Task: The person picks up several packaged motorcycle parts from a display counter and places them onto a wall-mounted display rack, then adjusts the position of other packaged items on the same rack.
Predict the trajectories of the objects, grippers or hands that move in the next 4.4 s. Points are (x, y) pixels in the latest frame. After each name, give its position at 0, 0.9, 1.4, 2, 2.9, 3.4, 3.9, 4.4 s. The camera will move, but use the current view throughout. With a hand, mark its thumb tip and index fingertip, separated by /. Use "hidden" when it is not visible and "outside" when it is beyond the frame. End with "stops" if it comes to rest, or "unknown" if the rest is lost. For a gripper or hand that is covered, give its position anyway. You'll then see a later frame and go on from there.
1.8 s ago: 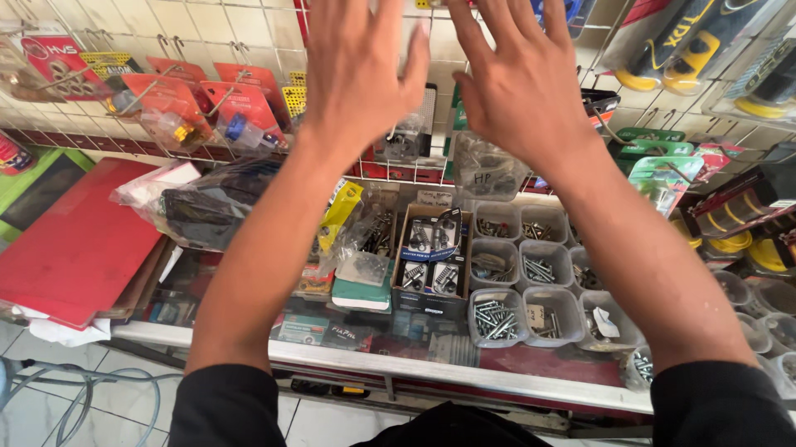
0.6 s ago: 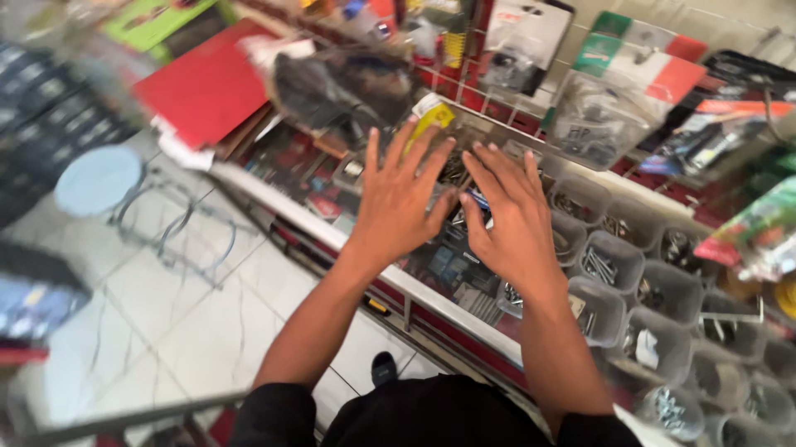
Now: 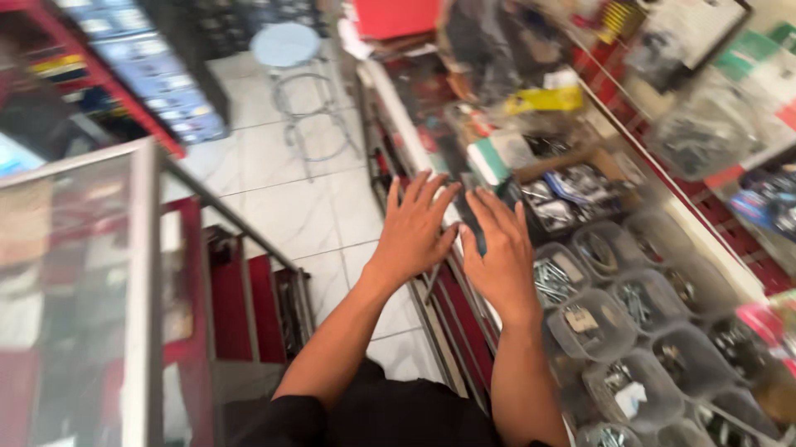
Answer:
left hand: (455, 227)/(455, 183) outside outside outside unknown
right hand: (466, 227)/(470, 191) outside outside outside unknown

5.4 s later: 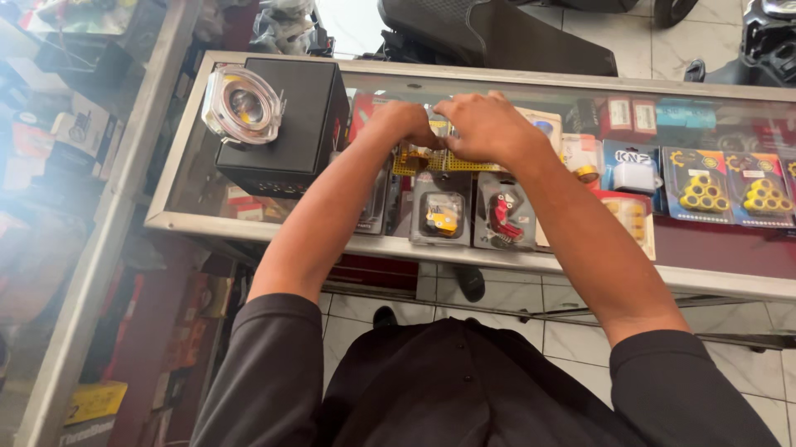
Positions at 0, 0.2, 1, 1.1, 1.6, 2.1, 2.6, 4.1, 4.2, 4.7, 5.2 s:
yellow blister pack with gold and white part: (417, 154) (419, 153) (413, 126) (421, 117) (477, 85) (528, 139) (576, 314) outside outside outside outside
left hand: (440, 152)/(413, 134) (439, 151)/(408, 136) (431, 115)/(404, 115) (436, 106)/(409, 110) (487, 91)/(442, 75) (527, 161)/(493, 55) (565, 345)/(558, 234) outside outside outside outside
right hand: (446, 143)/(437, 111) (453, 151)/(444, 118) (446, 145)/(451, 110) (445, 140)/(455, 96) (455, 111)/(498, 40) (524, 184)/(578, 94) (565, 344)/(625, 276) outside outside outside outside

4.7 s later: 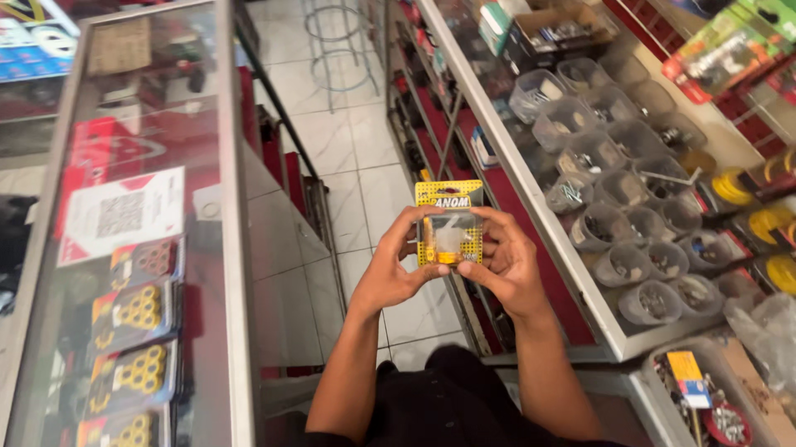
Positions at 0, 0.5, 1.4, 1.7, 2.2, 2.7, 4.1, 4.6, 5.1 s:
yellow blister pack with gold and white part: (449, 223) (464, 152) (496, 70) (490, 50) outside outside outside outside outside
left hand: (454, 273)/(443, 216) (463, 191)/(458, 144) (489, 97)/(491, 63) (482, 73)/(485, 46) (441, 10)/outside outside outside outside outside
right hand: (460, 266)/(472, 211) (470, 186)/(484, 142) (495, 103)/(514, 66) (487, 79)/(506, 46) (444, 14)/outside outside outside outside outside

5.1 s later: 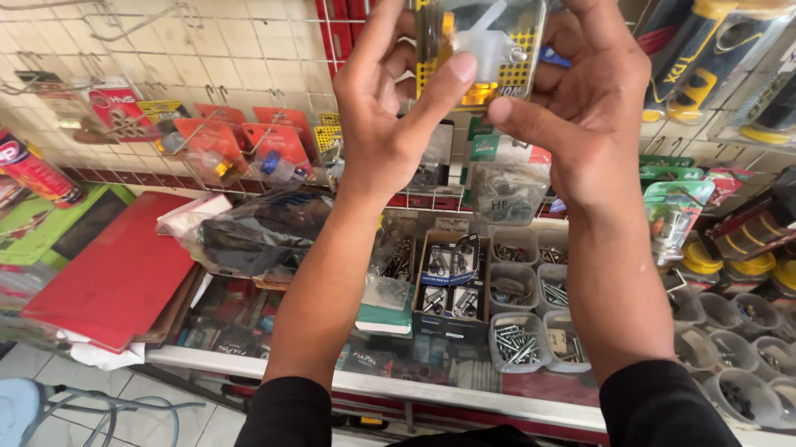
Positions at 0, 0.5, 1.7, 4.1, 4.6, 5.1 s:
yellow blister pack with gold and white part: (480, 43) (477, 54) (454, 48) hidden hidden hidden
left hand: (468, 68)/outside (468, 58)/(451, 21) (460, 41)/(432, 7) unknown
right hand: (489, 107)/outside (493, 102)/outside (473, 75)/(483, 28) (526, 110)/(538, 73) (463, 201)/(467, 149) (440, 285)/(435, 242)

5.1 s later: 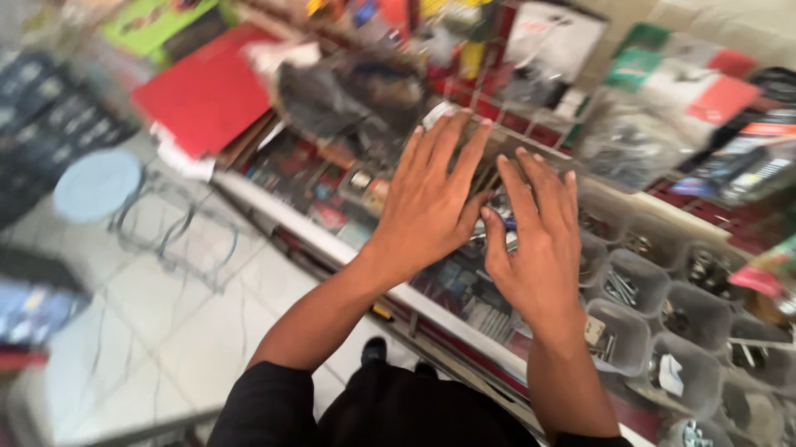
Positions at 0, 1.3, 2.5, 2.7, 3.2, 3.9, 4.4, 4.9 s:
left hand: (483, 193)/(485, 119) outside outside outside unknown
right hand: (489, 213)/(503, 159) outside outside outside unknown

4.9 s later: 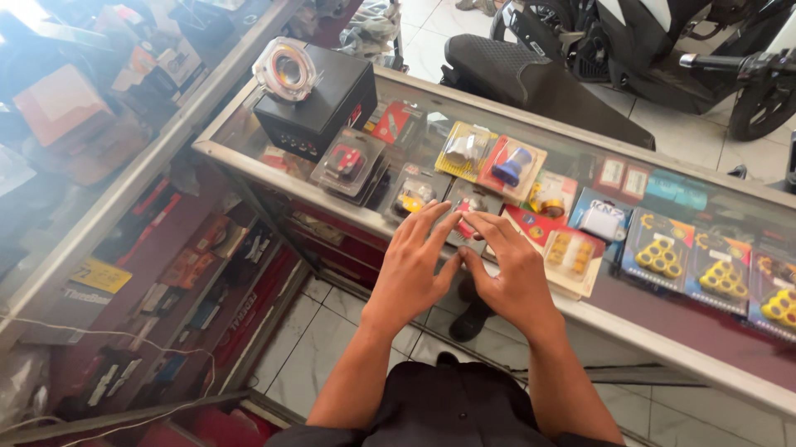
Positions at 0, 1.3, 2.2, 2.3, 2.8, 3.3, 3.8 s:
yellow blister pack with silver part: (465, 149) (465, 149) (424, 149) (426, 149) (428, 148) (423, 148) (445, 177)
left hand: (456, 257)/(457, 212) (434, 151)/(413, 118) (429, 153)/(400, 121) (430, 154)/(402, 124) (428, 154)/(411, 136) (410, 166)/(404, 126) (409, 181)/(419, 148)
right hand: (463, 251)/(466, 213) (437, 167)/(446, 136) (473, 173)/(458, 155) (475, 173)/(460, 155) (462, 176)/(464, 154) (415, 180)/(452, 144) (427, 206)/(470, 174)

